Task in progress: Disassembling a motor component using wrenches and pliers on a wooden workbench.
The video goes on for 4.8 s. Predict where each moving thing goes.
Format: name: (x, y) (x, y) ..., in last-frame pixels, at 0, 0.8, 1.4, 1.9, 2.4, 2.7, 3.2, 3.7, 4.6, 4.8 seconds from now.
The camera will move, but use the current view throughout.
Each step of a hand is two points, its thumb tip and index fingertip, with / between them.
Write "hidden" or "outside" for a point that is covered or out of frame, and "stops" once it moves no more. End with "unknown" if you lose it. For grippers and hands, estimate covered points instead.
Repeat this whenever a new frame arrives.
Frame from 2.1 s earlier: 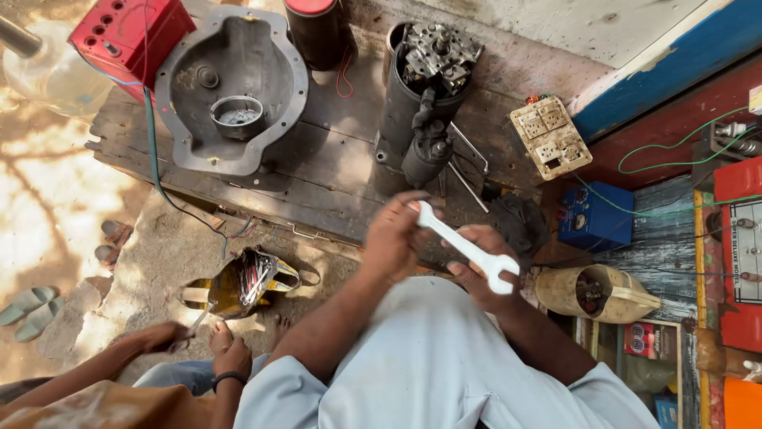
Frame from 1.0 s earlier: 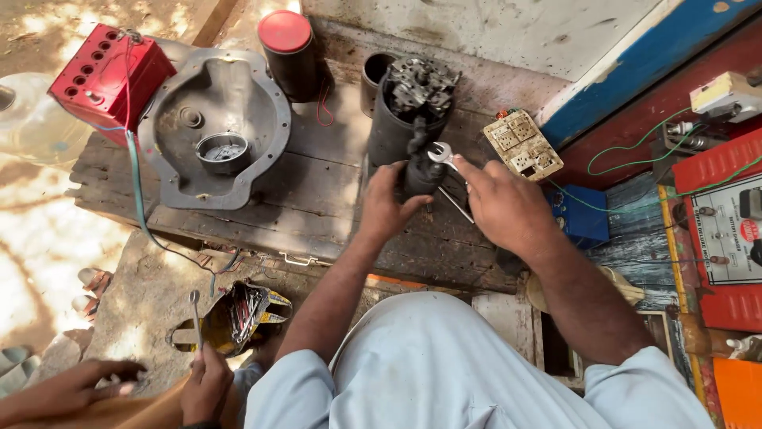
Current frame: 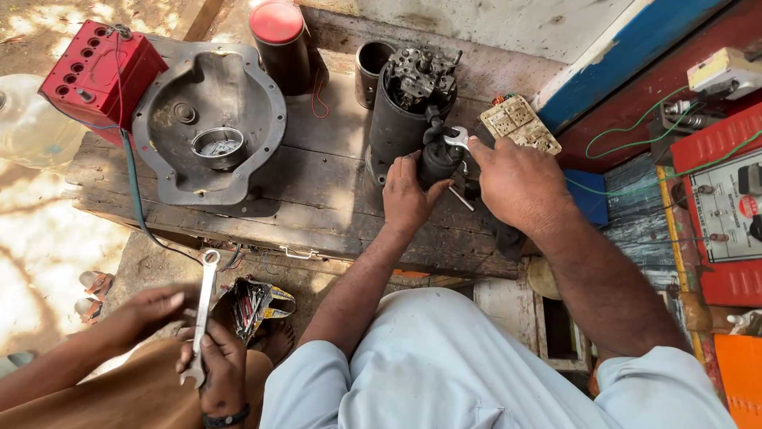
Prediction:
left hand: (451, 183)/(420, 154) (465, 161)/(390, 120) (452, 120)/(374, 123) (445, 118)/(366, 110) (462, 121)/(373, 108) (462, 125)/(374, 112) (460, 126)/(370, 118) (471, 130)/(444, 103) (468, 146)/(460, 123) (464, 140)/(458, 120)
right hand: (491, 168)/(477, 141) (491, 163)/(474, 143) (465, 148)/(467, 139) (473, 143)/(488, 131) (492, 141)/(498, 146) (495, 143)/(499, 145) (490, 140)/(505, 148) (493, 142)/(507, 148) (473, 161)/(479, 151) (474, 166)/(479, 152)

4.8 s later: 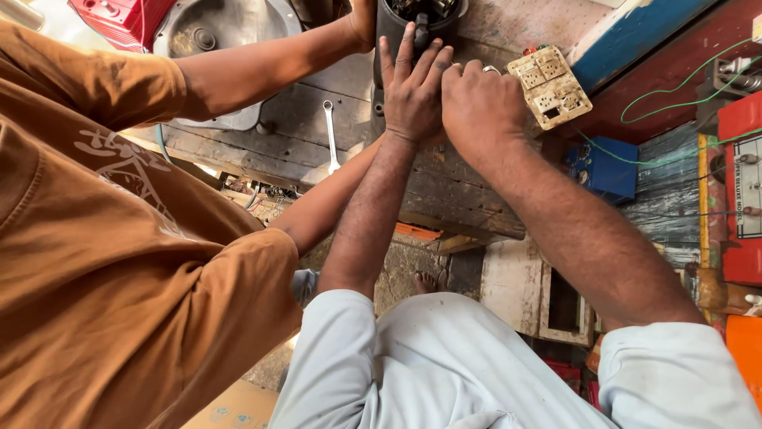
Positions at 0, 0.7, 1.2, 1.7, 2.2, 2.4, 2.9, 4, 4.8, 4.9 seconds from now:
large double open-ended wrench: hidden (479, 105) (479, 105) (479, 105) (479, 105) (479, 105) (478, 75) (472, 81) (481, 72) (481, 69)
left hand: (452, 67)/(447, 45) (444, 63)/(447, 41) (448, 78)/(443, 57) (449, 66)/(445, 53) (448, 77)/(451, 55) (458, 80)/(464, 52) (439, 59)/(440, 36) (449, 86)/(411, 62) (450, 91)/(415, 69) (450, 93)/(415, 70)
right hand: (456, 92)/(464, 77) (347, 266)/(338, 242) (415, 125)/(419, 122) (326, 273)/(328, 266) (417, 129)/(416, 95) (407, 135)/(404, 106) (456, 90)/(482, 80) (475, 102)/(484, 95) (490, 95)/(483, 62) (490, 94)/(480, 69)

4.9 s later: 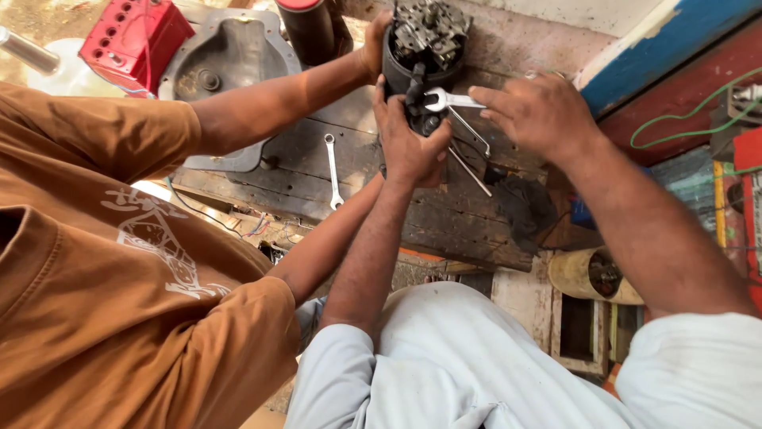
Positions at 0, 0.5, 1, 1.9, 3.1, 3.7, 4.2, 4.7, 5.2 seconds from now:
large double open-ended wrench: (474, 102) (464, 121) (439, 124) (466, 94) (462, 131) (452, 132) (452, 137) (442, 138) (452, 130)
left hand: (445, 122)/(409, 99) (446, 122)/(407, 97) (443, 112)/(397, 88) (435, 120)/(398, 95) (443, 118)/(402, 91) (442, 121)/(422, 92) (441, 123)/(430, 94) (448, 117)/(434, 99) (438, 117)/(426, 96)
right hand: (484, 122)/(474, 98) (475, 136)/(468, 114) (444, 150)/(452, 127) (484, 90)/(498, 79) (476, 146)/(471, 125) (463, 158)/(456, 138) (444, 154)/(450, 140) (406, 167)/(421, 149) (432, 150)/(441, 141)

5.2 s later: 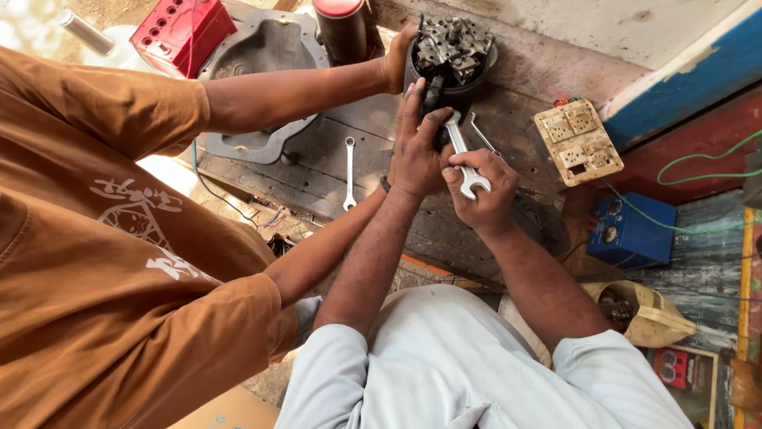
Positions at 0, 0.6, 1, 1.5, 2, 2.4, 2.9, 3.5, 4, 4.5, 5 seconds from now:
large double open-ended wrench: (463, 155) (501, 101) (506, 118) (505, 110) (502, 113) (499, 112) (486, 134) (522, 132) (479, 162) (469, 160) (522, 115)
left hand: (457, 133)/(448, 111) (458, 131)/(435, 107) (463, 129)/(434, 103) (464, 123)/(438, 100) (466, 119)/(438, 99) (466, 121)/(438, 101) (472, 134)/(433, 99) (465, 126)/(433, 98) (468, 133)/(439, 105) (474, 140)/(448, 111) (476, 143)/(449, 122)
right hand: (445, 168)/(456, 160) (512, 91)/(505, 94) (534, 121)/(522, 118) (540, 108)/(528, 105) (548, 106)/(527, 111) (553, 103)/(526, 111) (514, 141)/(495, 145) (532, 157)/(540, 139) (474, 182)/(489, 169) (453, 178)/(470, 167) (539, 118)/(538, 111)

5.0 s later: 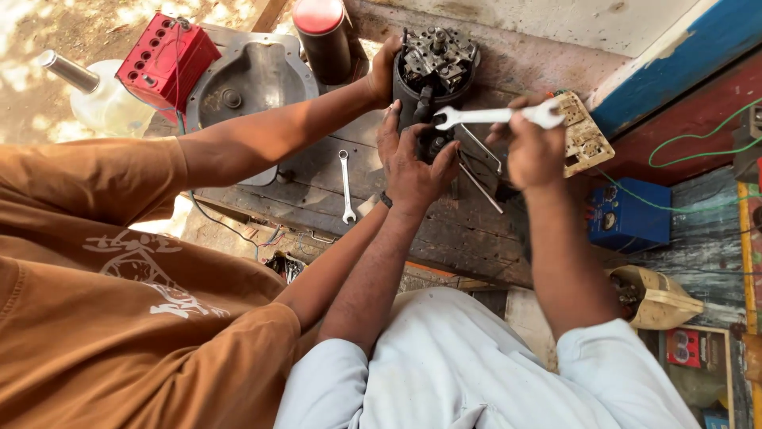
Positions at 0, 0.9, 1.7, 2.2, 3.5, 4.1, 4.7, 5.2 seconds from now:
large double open-ended wrench: (498, 116) (455, 215) (430, 224) stops
black starter motor with solenoid: (429, 95) (424, 83) (397, 96) (391, 100) stops
left hand: (457, 146)/(429, 129) (431, 121)/(397, 132) (370, 154)/(374, 152) (381, 151)/(382, 146) (392, 148)/(392, 147) stops
right hand: (515, 116)/(513, 109) (465, 214)/(463, 210) (407, 133)/(424, 124) (398, 136)/(416, 125) (403, 144)/(418, 133) (402, 143)/(422, 131) (398, 140)/(417, 128) (402, 142)/(422, 134)

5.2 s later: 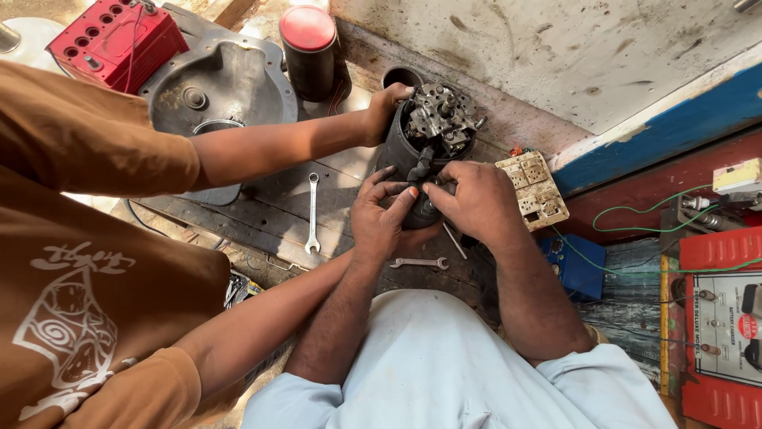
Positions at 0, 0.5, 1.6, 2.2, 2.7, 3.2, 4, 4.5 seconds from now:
left hand: (414, 193)/(408, 189) (414, 193)/(408, 188) (410, 190)/(409, 193) (413, 187)/(414, 186) (417, 183)/(420, 184) (417, 180)/(417, 179) (422, 183)/(423, 182) (421, 186)/(417, 187)

